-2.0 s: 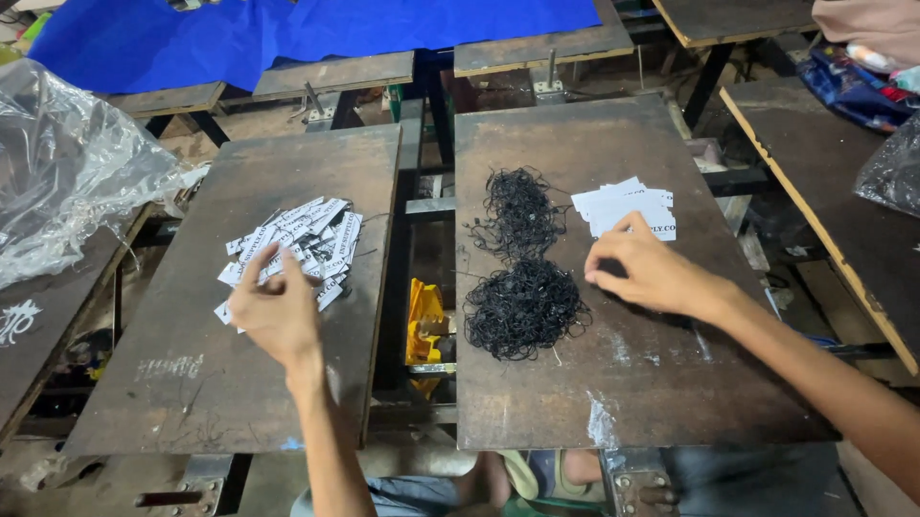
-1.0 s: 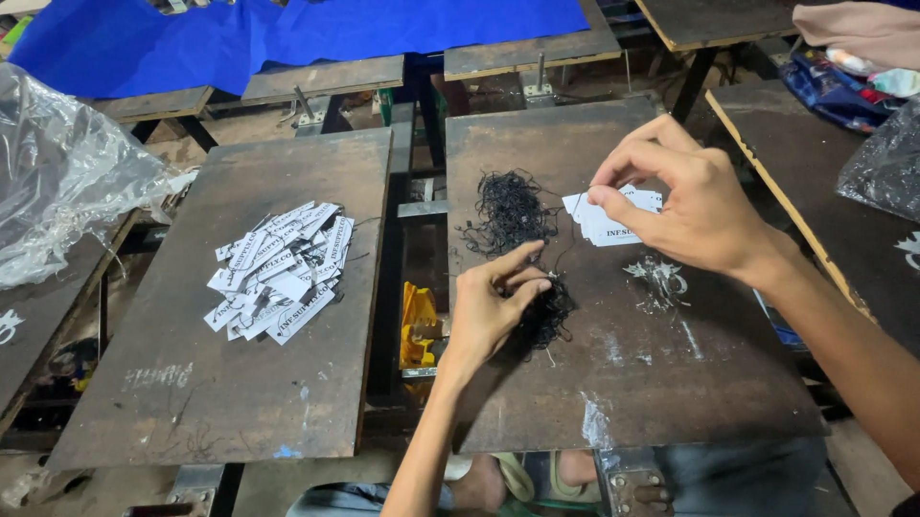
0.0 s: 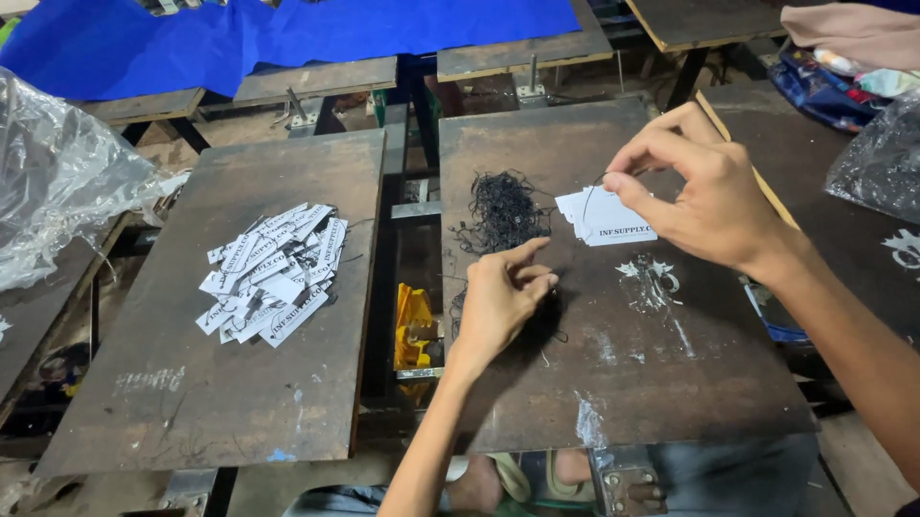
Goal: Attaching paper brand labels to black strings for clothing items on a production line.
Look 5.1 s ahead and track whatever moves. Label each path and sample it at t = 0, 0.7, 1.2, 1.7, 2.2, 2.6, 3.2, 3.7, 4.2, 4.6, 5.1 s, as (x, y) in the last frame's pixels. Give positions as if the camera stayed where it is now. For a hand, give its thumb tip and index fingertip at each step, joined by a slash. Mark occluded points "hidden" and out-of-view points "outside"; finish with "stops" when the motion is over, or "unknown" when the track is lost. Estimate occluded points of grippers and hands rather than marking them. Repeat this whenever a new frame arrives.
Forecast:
white paper brand label: (621, 231) (621, 231) (621, 231) (621, 231) (616, 230) (617, 231) (623, 229) (606, 220) (579, 247) stops
thin black string: (586, 205) (578, 223) (563, 253) (547, 246) (539, 243) (540, 246) (540, 250) (539, 252) (535, 251) (538, 258) (543, 259)
left hand: (556, 280)/(548, 238) (526, 257)/(521, 232) (568, 255)/(567, 242) (545, 251)/(549, 243) (535, 249)/(536, 239) (537, 250)/(538, 242) (536, 255)/(537, 249) (537, 256)/(538, 250) (530, 255)/(533, 247) (540, 261)/(544, 251) (538, 259)/(551, 253)
right hand: (613, 181)/(614, 176) (599, 209)/(600, 199) (576, 247)/(578, 242) (614, 233)/(615, 223) (618, 243)/(621, 230) (622, 238)/(624, 224) (630, 228)/(627, 218) (612, 233)/(614, 223) (587, 250)/(581, 234) (570, 255)/(564, 241) (573, 254)/(565, 242)

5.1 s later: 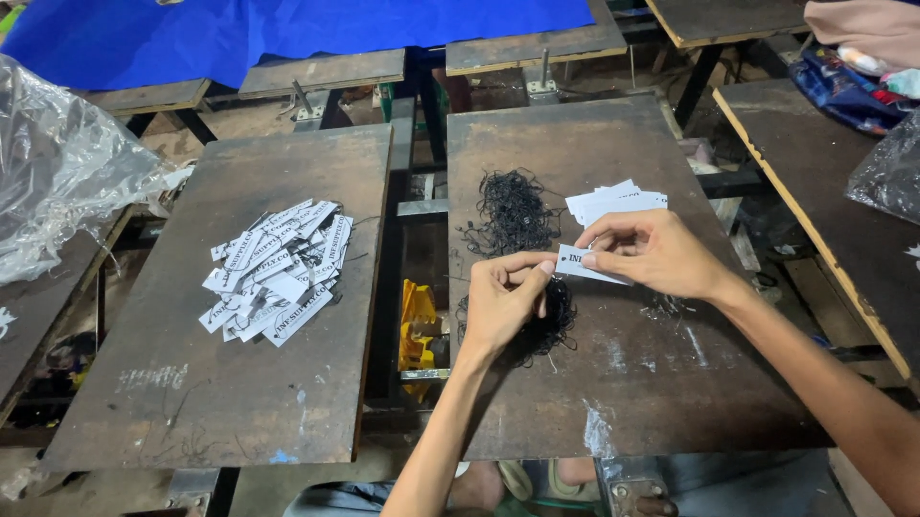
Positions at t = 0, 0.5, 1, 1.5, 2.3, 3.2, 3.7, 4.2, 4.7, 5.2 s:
white paper brand label: (592, 266) (591, 263) (582, 259) (580, 249) (560, 243) (516, 208) (521, 262) (517, 217) (419, 212) (235, 241)
thin black string: (553, 264) (555, 258) (555, 246) (574, 202) (578, 176) (525, 265) (535, 241) (526, 233) (418, 213) (236, 244)
left hand: (549, 264)/(562, 258) (551, 265)/(560, 263) (547, 259)/(558, 265) (536, 248)/(540, 250) (515, 253)/(520, 256) (478, 213)/(482, 213) (486, 238)/(498, 238) (478, 231)/(482, 230) (383, 231)/(387, 228) (215, 266)/(215, 265)
right hand: (585, 260)/(576, 246) (569, 262)/(557, 255) (570, 243)/(570, 243) (604, 167)/(614, 159) (642, 106)/(644, 97) (581, 312)/(577, 309) (598, 237)/(595, 233) (588, 263)/(587, 259) (582, 245)/(583, 241) (608, 233)/(606, 232)

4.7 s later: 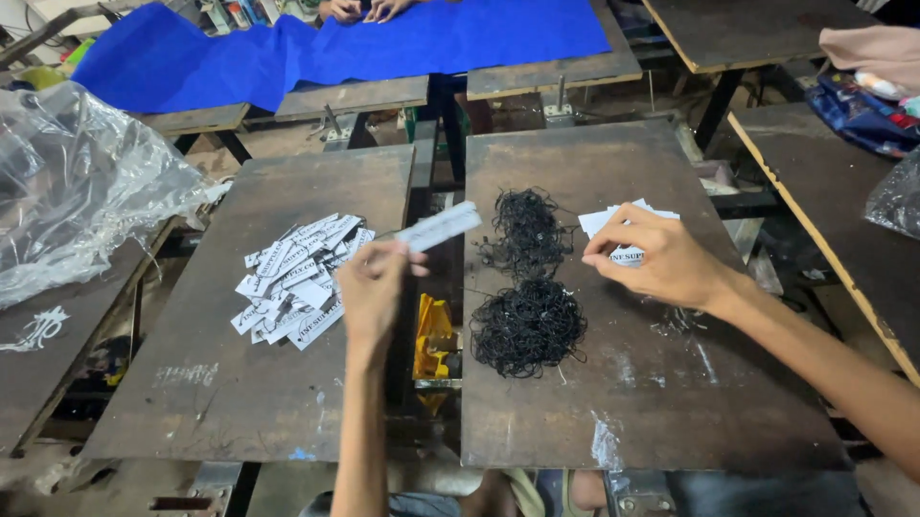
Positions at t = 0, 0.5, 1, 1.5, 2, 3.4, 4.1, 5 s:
white paper brand label: (437, 228) (270, 253) (277, 257) (277, 257) (277, 257) hidden hidden hidden
thin black string: (437, 230) (270, 256) hidden hidden hidden hidden hidden hidden
thin black string: hidden hidden hidden hidden (566, 243) (581, 235) (566, 238) (564, 287)
left hand: (404, 246)/(408, 243) (250, 276)/(250, 274) (236, 285)/(226, 284) (327, 280)/(327, 278) (432, 276)/(431, 268) (555, 260)/(555, 237) (521, 251)/(526, 251) (560, 247)/(550, 228)
right hand: (592, 262)/(592, 258) (618, 252)/(616, 250) (616, 268)/(614, 263) (575, 267)/(576, 264) (576, 250)/(582, 251) (597, 224)/(594, 228) (602, 222)/(598, 229) (571, 314)/(569, 322)

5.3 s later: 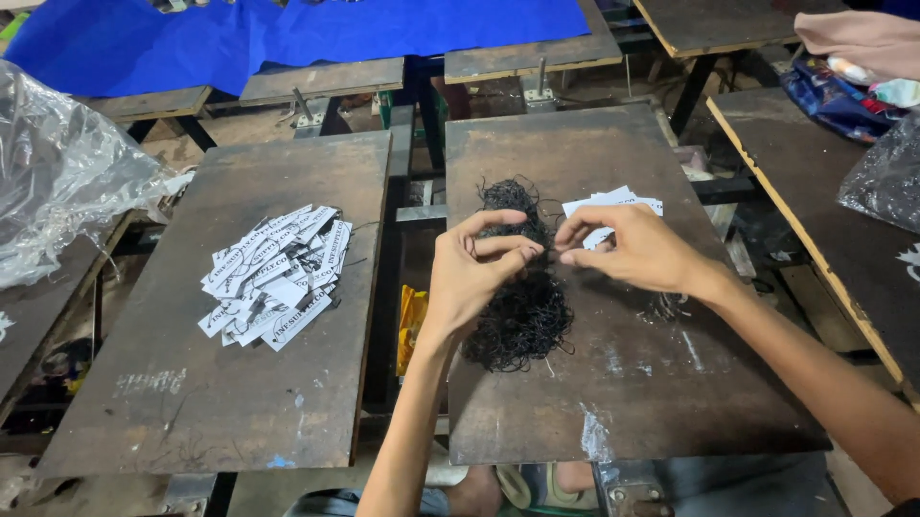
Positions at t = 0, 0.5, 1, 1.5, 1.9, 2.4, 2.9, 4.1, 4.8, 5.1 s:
white paper brand label: (604, 241) (609, 243) (613, 244) (615, 245) (615, 242) (619, 242) (605, 244) (572, 256) (563, 255) (564, 254)
thin black string: (549, 257) (547, 254) (565, 262) (541, 253) (531, 251) (530, 256) (531, 256) (531, 260) (533, 254) (536, 249)
left hand: (532, 253)/(525, 217) (538, 256)/(534, 222) (570, 268)/(576, 248) (539, 248)/(543, 242) (530, 246)/(534, 240) (529, 253)/(532, 246) (529, 253)/(536, 247) (529, 261)/(543, 251) (530, 258)/(536, 244) (526, 260)/(531, 253)
right hand: (564, 258)/(557, 246) (550, 261)/(541, 242) (573, 270)/(569, 236) (605, 254)/(602, 238) (612, 247)/(612, 238) (613, 253)/(616, 237) (595, 248)/(598, 232) (552, 253)/(552, 242) (540, 257)/(537, 255) (542, 248)/(541, 246)

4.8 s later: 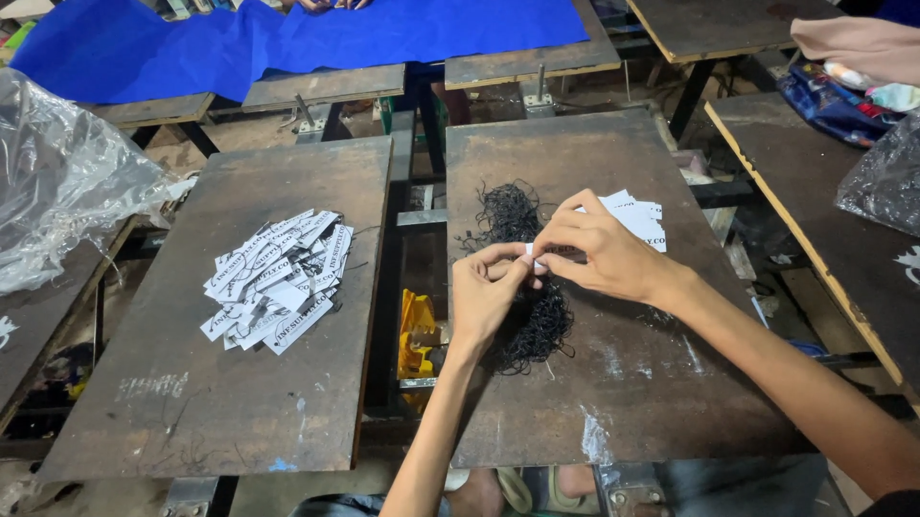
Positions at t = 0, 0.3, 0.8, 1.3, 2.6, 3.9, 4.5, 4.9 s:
white paper brand label: (563, 257) (564, 256) (561, 260) (558, 259) (523, 232) (527, 220) (528, 233) (531, 240)
thin black string: (533, 257) (537, 251) (556, 213) (571, 194) (520, 267) (522, 223) (529, 233) (534, 238)
left hand: (530, 260)/(537, 246) (526, 263)/(532, 256) (514, 267)/(521, 264) (514, 258)/(517, 268) (488, 231)/(490, 230) (488, 230)/(491, 225) (491, 236)/(490, 230) (489, 238)/(494, 232)
right hand: (541, 260)/(538, 258) (543, 251)/(541, 249) (589, 182)/(594, 177) (618, 141)/(624, 140) (552, 308)/(557, 307) (582, 240)/(585, 236) (574, 238)/(575, 239) (572, 220)/(571, 217)

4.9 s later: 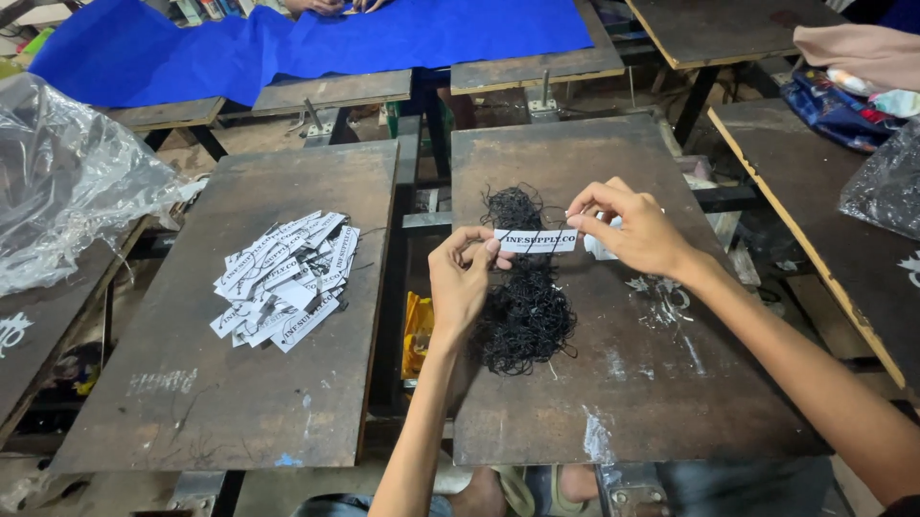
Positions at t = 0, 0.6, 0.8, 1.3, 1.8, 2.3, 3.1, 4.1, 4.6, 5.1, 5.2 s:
white paper brand label: (535, 241) (403, 246) (304, 253) (251, 267) (246, 272) stops
thin black string: (538, 240) (404, 247) (303, 256) (252, 270) hidden hidden hidden hidden hidden hidden hidden
thin black string: hidden hidden hidden hidden (561, 294) (568, 286) (585, 263) (574, 283) (582, 283) (573, 295) (573, 299)
left hand: (494, 239)/(499, 234) (361, 257)/(368, 251) (269, 268)/(272, 261) (215, 283)/(203, 287) (290, 278)/(286, 271) (454, 287)/(458, 281) (570, 296)/(575, 285) (559, 262)/(558, 260) (586, 264)/(586, 249) (567, 243)/(563, 233) (567, 243)/(563, 232)
right hand: (575, 222)/(575, 220) (552, 241)/(547, 234) (567, 236)/(561, 228) (581, 251)/(578, 245) (571, 304)/(566, 300) (570, 282)/(581, 286) (601, 240)/(604, 242) (588, 307)/(593, 310) (583, 307)/(599, 310) (590, 351)/(595, 347) (590, 356)/(593, 355)

